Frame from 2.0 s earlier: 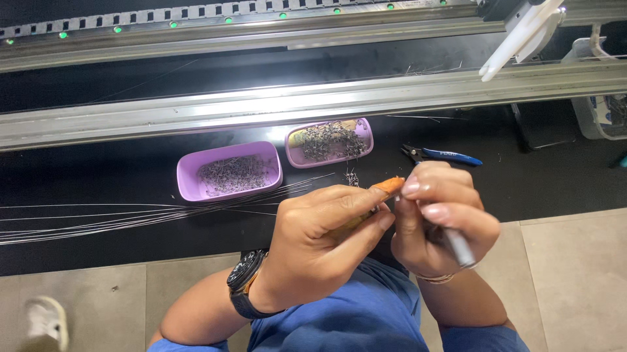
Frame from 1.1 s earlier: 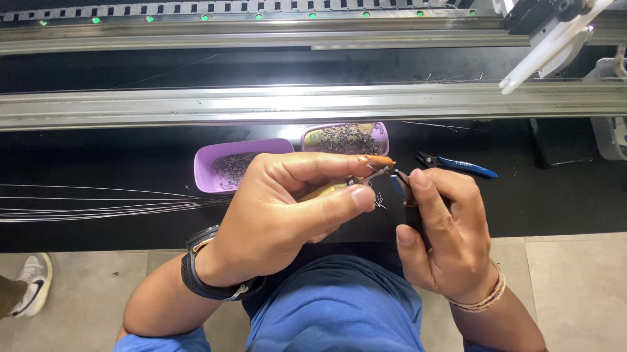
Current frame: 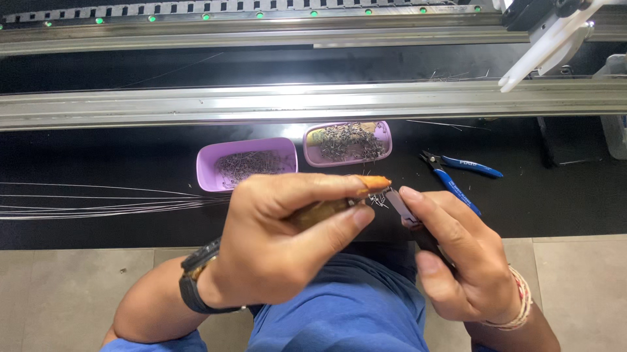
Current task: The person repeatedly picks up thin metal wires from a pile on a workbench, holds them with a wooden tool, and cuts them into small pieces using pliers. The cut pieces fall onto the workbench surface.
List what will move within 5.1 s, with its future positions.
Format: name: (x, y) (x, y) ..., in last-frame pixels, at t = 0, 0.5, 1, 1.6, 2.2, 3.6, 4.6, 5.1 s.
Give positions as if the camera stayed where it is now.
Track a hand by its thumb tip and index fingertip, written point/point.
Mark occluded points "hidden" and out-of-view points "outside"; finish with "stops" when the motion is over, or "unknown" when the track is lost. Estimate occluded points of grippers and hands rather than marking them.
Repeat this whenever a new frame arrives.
wooden-handled tool with metal tip: (321, 210) (320, 207) (319, 204) (319, 198) (314, 205) (310, 158) (322, 156) (227, 162)
dark-handled flat-nose pliers: (416, 228) (410, 225) (414, 231) (406, 224) (426, 232) (432, 196) (411, 179) (411, 191)
small bent wire piece: (378, 174) (374, 164) (378, 186) (372, 179) (361, 199) hidden (375, 139) hidden
left hand: (369, 218)/(375, 188) (364, 195)/(375, 178) (363, 214)/(370, 178) (361, 203)/(366, 178) (355, 224)/(355, 195) (367, 191)/(360, 154) (368, 160)/(373, 133) (246, 156)/(250, 132)
right hand: (424, 251)/(415, 195) (408, 254)/(413, 192) (423, 256)/(402, 193) (412, 249)/(405, 192) (438, 270)/(407, 205) (424, 219)/(408, 169) (414, 201)/(403, 145) (402, 194)/(398, 183)

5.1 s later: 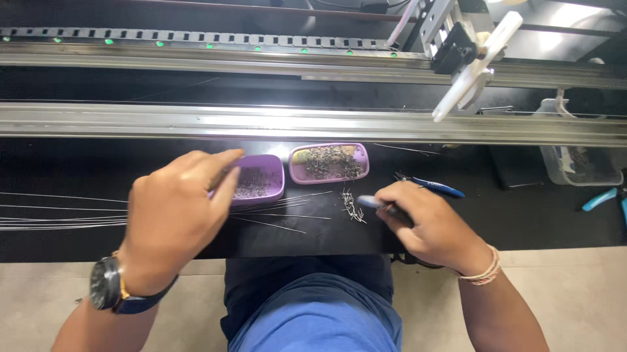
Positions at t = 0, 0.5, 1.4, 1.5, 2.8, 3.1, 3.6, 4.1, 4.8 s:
wooden-handled tool with metal tip: (219, 177) (224, 176) (269, 216) (294, 224) (309, 195) (308, 204) (306, 210) (312, 212) (311, 207)
dark-handled flat-nose pliers: (391, 209) (369, 220) (405, 187) (417, 185) (403, 209) (394, 221) (403, 229) (402, 230) (387, 228)
small bent wire piece: hidden hidden (380, 194) (386, 195) (360, 175) (365, 184) (364, 193) (369, 196) (362, 173)
left hand: (238, 171)/(243, 149) (229, 180)/(233, 161) (290, 216)/(295, 184) (320, 224)/(326, 198) (344, 201)/(356, 165) (350, 210)/(357, 175) (348, 218)/(355, 194) (353, 222)/(357, 200) (350, 213)/(361, 192)
right hand: (382, 212)/(380, 202) (374, 220)/(358, 215) (383, 202)/(382, 188) (385, 199)/(390, 188) (408, 240)/(400, 174) (395, 247)/(398, 188) (412, 266)/(393, 198) (408, 251)/(394, 199) (380, 246)/(388, 196)

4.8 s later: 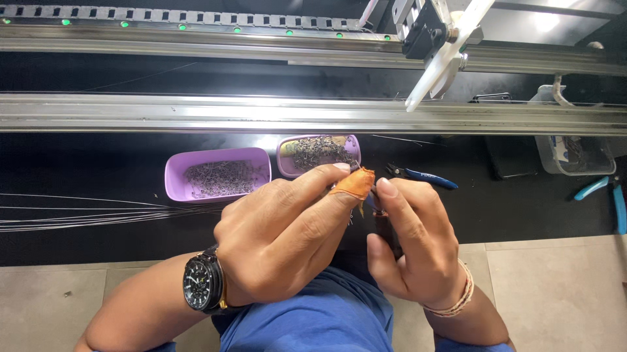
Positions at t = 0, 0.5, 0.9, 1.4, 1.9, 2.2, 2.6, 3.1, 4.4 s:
wooden-handled tool with metal tip: (305, 200) (304, 196) (308, 196) (307, 195) (329, 238) (328, 245) (330, 257) (238, 181) hidden
dark-handled flat-nose pliers: (382, 219) (395, 220) (386, 223) (413, 223) (417, 231) (411, 236) (405, 248) (429, 193) (405, 183)
small bent wire piece: (358, 164) (356, 178) (356, 181) (349, 190) (334, 238) (334, 246) (327, 257) hidden hidden
left hand: (345, 206)/(356, 185) (341, 201)/(355, 175) (347, 197)/(358, 176) (350, 207)/(351, 181) (343, 251)/(339, 222) (338, 261)/(339, 232) (332, 273)/(333, 244) (282, 184)/(275, 172) (353, 213)/(366, 213)
right hand: (375, 237)/(384, 187) (401, 255)/(387, 186) (394, 243)/(387, 190) (417, 258)/(400, 196) (427, 247)/(399, 225) (417, 253)/(384, 236) (413, 230)/(370, 248) (422, 190)/(419, 177) (381, 204)/(391, 179)

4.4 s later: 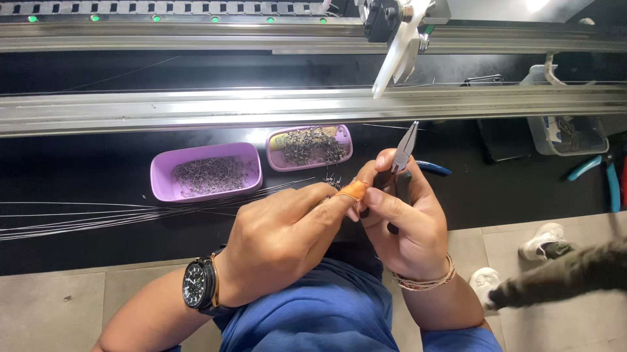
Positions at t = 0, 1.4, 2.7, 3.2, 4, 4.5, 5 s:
wooden-handled tool with metal tip: hidden (287, 200) hidden (296, 206) (273, 213) (258, 218) (271, 285)
dark-handled flat-nose pliers: (394, 172) (371, 217) (369, 220) (387, 228) (376, 237) (412, 231) (374, 267)
small bent wire piece: hidden (341, 178) (336, 164) (352, 183) (323, 205) (303, 220) (270, 286)
left hand: (341, 205)/(354, 204) (326, 201)/(332, 174) (319, 204)/(333, 184) (337, 214)/(348, 180) (331, 209)/(334, 204) (315, 230)/(307, 196) (280, 300)/(281, 268)
right hand: (370, 194)/(379, 168) (374, 232)/(372, 185) (364, 242)/(372, 191) (405, 258)/(371, 194) (387, 256)/(369, 203) (414, 251)/(403, 199) (376, 273)/(340, 274)

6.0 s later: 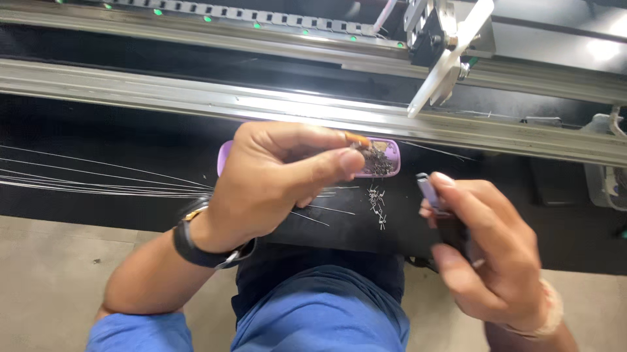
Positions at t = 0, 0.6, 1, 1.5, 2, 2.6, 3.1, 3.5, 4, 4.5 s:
wooden-handled tool with metal tip: (318, 156) (312, 175) (299, 177) (252, 168) (257, 169) (365, 226) (364, 223) (368, 227) (351, 195) (352, 196)
dark-handled flat-nose pliers: (442, 214) (402, 210) (427, 207) (396, 205) (400, 198) (454, 209) (456, 220) (448, 240) (440, 216) (422, 223)
small bent wire piece: hidden hidden hidden hidden hidden (411, 217) (412, 218) (410, 223) (407, 187) (406, 188)
left hand: (356, 163)/(356, 151) (359, 186)/(368, 161) (346, 183)/(351, 167) (262, 170)/(268, 151) (265, 174)/(270, 155) (395, 238)/(405, 196) (392, 233)/(400, 195) (398, 238)/(405, 197) (391, 206)/(403, 180) (393, 207)/(400, 182)
right hand: (436, 247)/(437, 185) (402, 237)/(395, 179) (407, 233)/(413, 169) (399, 206)/(385, 199) (408, 207)/(392, 197) (421, 217)/(431, 206) (425, 219)/(431, 208) (434, 225)/(418, 224) (436, 244)/(436, 176) (419, 249)/(431, 195)

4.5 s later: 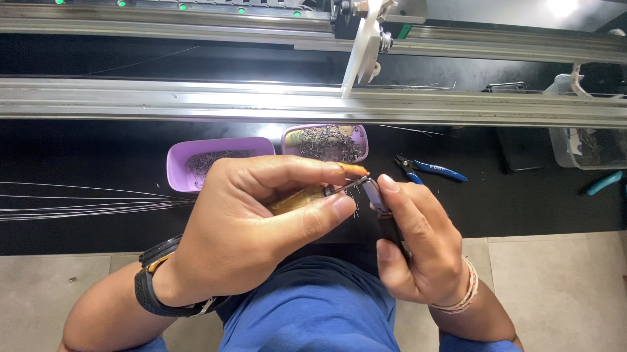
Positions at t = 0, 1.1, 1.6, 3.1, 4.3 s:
wooden-handled tool with metal tip: (302, 199) hidden (303, 208) (293, 330) (206, 181)
dark-handled flat-nose pliers: (385, 215) (379, 218) (388, 229) (380, 298) (372, 191)
small bent wire piece: (362, 181) (357, 170) (361, 190) (287, 323) hidden
left hand: (347, 207)/(354, 177) (342, 211)/(367, 193) (352, 215)/(359, 193) (297, 344)/(296, 307) (218, 179)/(221, 146)
right hand: (384, 242)/(392, 183) (383, 254)/(382, 192) (393, 257)/(388, 199) (389, 266)/(344, 292) (366, 197)/(365, 186)

